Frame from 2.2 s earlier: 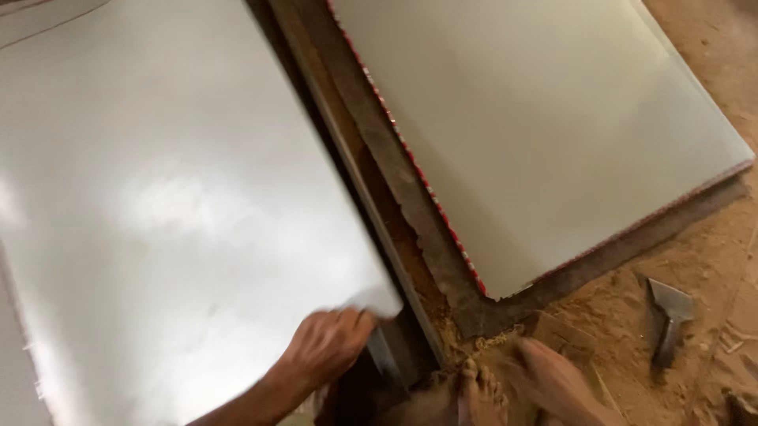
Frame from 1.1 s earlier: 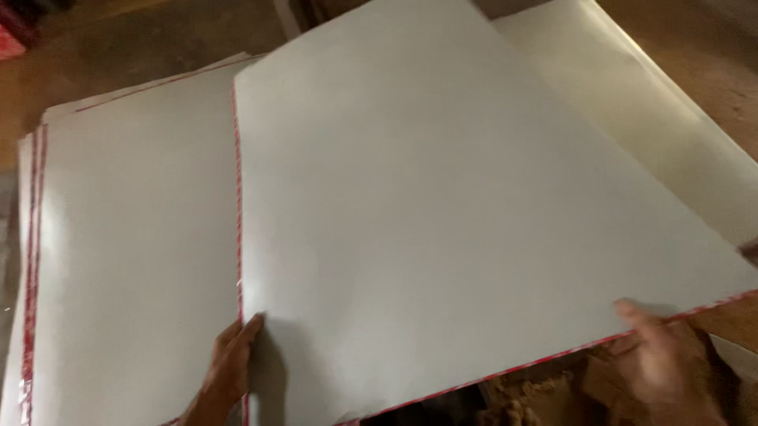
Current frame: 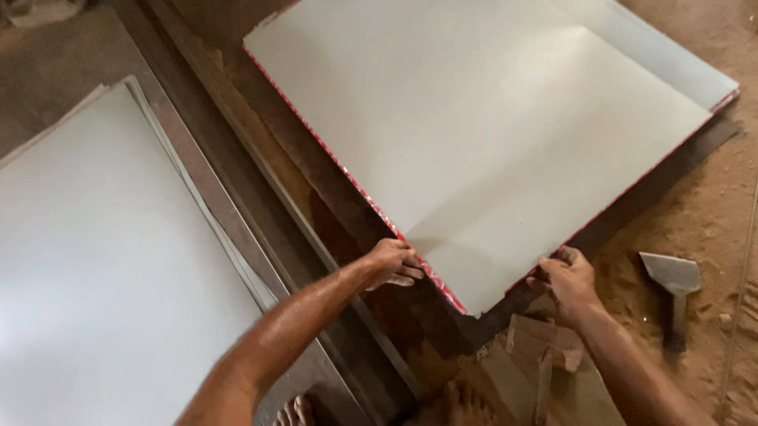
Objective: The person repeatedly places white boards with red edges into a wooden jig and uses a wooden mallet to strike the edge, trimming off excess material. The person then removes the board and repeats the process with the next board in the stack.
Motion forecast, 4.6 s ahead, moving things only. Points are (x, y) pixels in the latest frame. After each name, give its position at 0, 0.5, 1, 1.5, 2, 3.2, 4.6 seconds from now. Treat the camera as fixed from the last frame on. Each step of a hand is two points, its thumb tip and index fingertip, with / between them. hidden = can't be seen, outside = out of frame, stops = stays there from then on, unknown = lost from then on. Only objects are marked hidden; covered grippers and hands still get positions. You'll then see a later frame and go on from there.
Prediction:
white sheet with red edges: (468, 118) (489, 160) stops
white sheet with red edges: (107, 272) (107, 272) (107, 272) (22, 409) (40, 365) (85, 338) (128, 349)
wooden mallet: (546, 357) (546, 357) (546, 357) hidden hidden hidden (387, 386)
left hand: (411, 250)/(417, 255) (250, 324)/(268, 316) (226, 399)/(256, 393) (198, 408)/(208, 411) outside outside (293, 332)/(293, 315)
right hand: (543, 257)/(547, 249) (521, 305)/(519, 297) (436, 313)/(436, 311) (331, 314)/(333, 314) (234, 340)/(243, 337) (312, 333)/(326, 328) (414, 414)/(431, 408)

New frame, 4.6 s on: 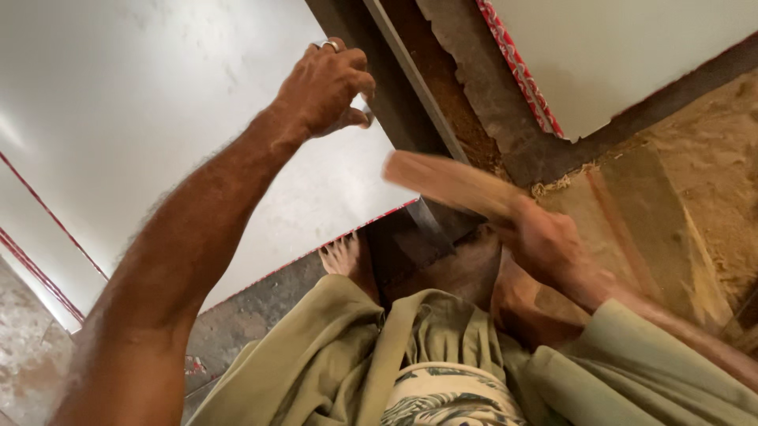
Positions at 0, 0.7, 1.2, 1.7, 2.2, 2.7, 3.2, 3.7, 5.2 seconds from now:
white sheet with red edges: (178, 106) (162, 91) (192, 85) (195, 94) (145, 75) (126, 45) (113, 26) (94, 11) (90, 6)
wooden mallet: (468, 195) (473, 155) (443, 63) outside outside outside outside outside outside
left hand: (364, 127)/(365, 106) (369, 123)/(367, 106) (400, 110)/(403, 70) (398, 104)/(405, 78) outside outside outside outside outside
right hand: (501, 222)/(520, 218) (492, 221)/(502, 215) (423, 134)/(435, 130) unknown

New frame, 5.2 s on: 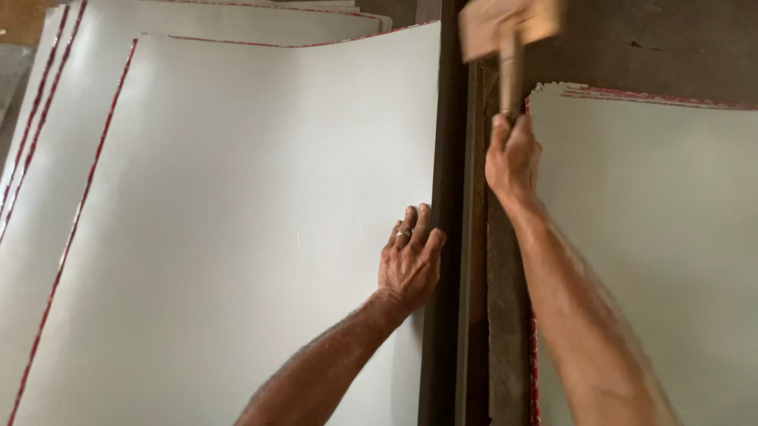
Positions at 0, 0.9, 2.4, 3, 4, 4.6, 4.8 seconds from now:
white sheet with red edges: (249, 243) (243, 258) (248, 259) (250, 252) (262, 244) (262, 238) (266, 239)
wooden mallet: (510, 41) (531, 119) (514, 171) (573, 155) (508, 106) (537, 76) (491, 70)
right hand: (494, 124)/(497, 134) (493, 204)/(498, 211) (494, 230)/(480, 245) (508, 203)/(497, 218) (500, 160)/(487, 174) (500, 130)/(489, 144) (507, 120)/(494, 133)

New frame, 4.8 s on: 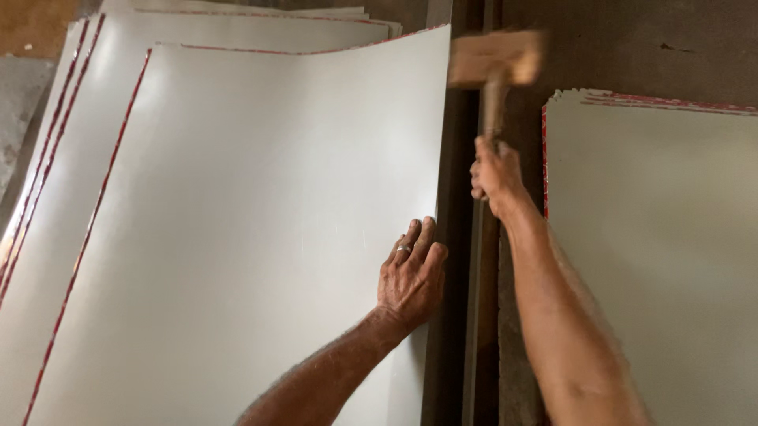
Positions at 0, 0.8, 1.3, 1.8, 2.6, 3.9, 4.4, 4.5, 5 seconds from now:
white sheet with red edges: (261, 254) (264, 251) (258, 252) (253, 286) (241, 313) (247, 320) (248, 313) (246, 318) (242, 313)
wooden mallet: (496, 73) (601, 56) (491, 70) (519, 228) (480, 288) outside outside outside outside
left hand: (438, 262)/(438, 253) (439, 261)/(437, 254) (438, 264)/(438, 253) (441, 290)/(429, 248) (405, 377)/(408, 286) (396, 378)/(427, 332) (395, 377)/(422, 335) (395, 376)/(421, 334) (391, 365)/(417, 338)
right hand: (514, 126)/(500, 139) (526, 101)/(511, 123) (488, 122)/(491, 136) (510, 291)/(504, 301) (482, 353)/(480, 362) outside outside outside outside

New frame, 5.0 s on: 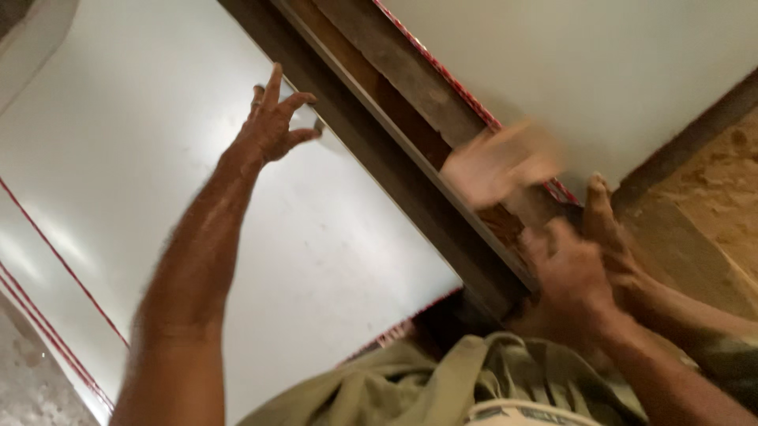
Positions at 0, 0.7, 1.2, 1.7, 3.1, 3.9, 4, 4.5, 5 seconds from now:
white sheet with red edges: (184, 189) (194, 206) (189, 199) (211, 202) (206, 194) (210, 198) (206, 201) (207, 202) (201, 197)
wooden mallet: (509, 178) (524, 200) (498, 218) (519, 104) (516, 155) (440, 174) (498, 136) (495, 236) (577, 137)
left hand: (320, 141)/(319, 109) (352, 168)/(338, 132) (353, 168)/(342, 137) (356, 173)/(342, 141) (356, 171)/(344, 141) (357, 172)/(345, 142) (358, 172)/(346, 143) (356, 170)/(345, 143) (397, 186)/(342, 140)
right hand: (529, 242)/(541, 251) (529, 260)/(534, 272) (520, 282)/(525, 273) (480, 180)/(477, 197) (506, 224)/(511, 241) (483, 195)/(486, 219) (496, 204)/(503, 226) (537, 270)/(538, 271) (557, 218)/(558, 222)

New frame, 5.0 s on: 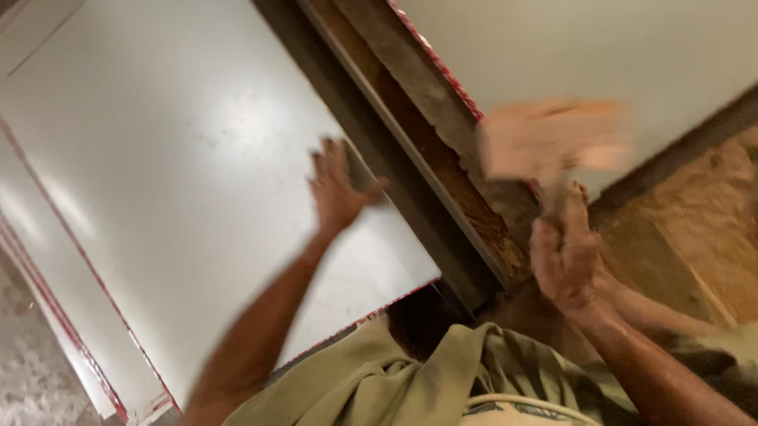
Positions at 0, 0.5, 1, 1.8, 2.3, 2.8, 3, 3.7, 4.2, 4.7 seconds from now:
white sheet with red edges: (201, 178) (190, 203) (190, 189) (198, 186) (200, 183) (196, 179) (195, 182) (191, 185) (189, 180) (186, 180)
wooden mallet: (557, 154) (435, 112) (511, 33) (465, 53) (441, 76) outside (347, 69) (412, 1) outside outside
left hand: (388, 184)/(339, 136) (396, 203)/(346, 160) (397, 203)/(348, 161) (391, 194)/(339, 153) (381, 184)/(330, 141) (375, 171)/(322, 128) (366, 157)/(313, 113) (364, 154)/(312, 108) (349, 133)/(298, 88) (345, 123)/(292, 77)
right hand: (531, 227)/(533, 232) (467, 182)/(480, 182) (464, 136)/(464, 152) (458, 141)/(456, 164) (453, 127)/(451, 147) (452, 112)/(449, 132) (411, 90)/(413, 109) (422, 82)/(424, 107) (417, 68)/(413, 95) (396, 39)/(401, 74)

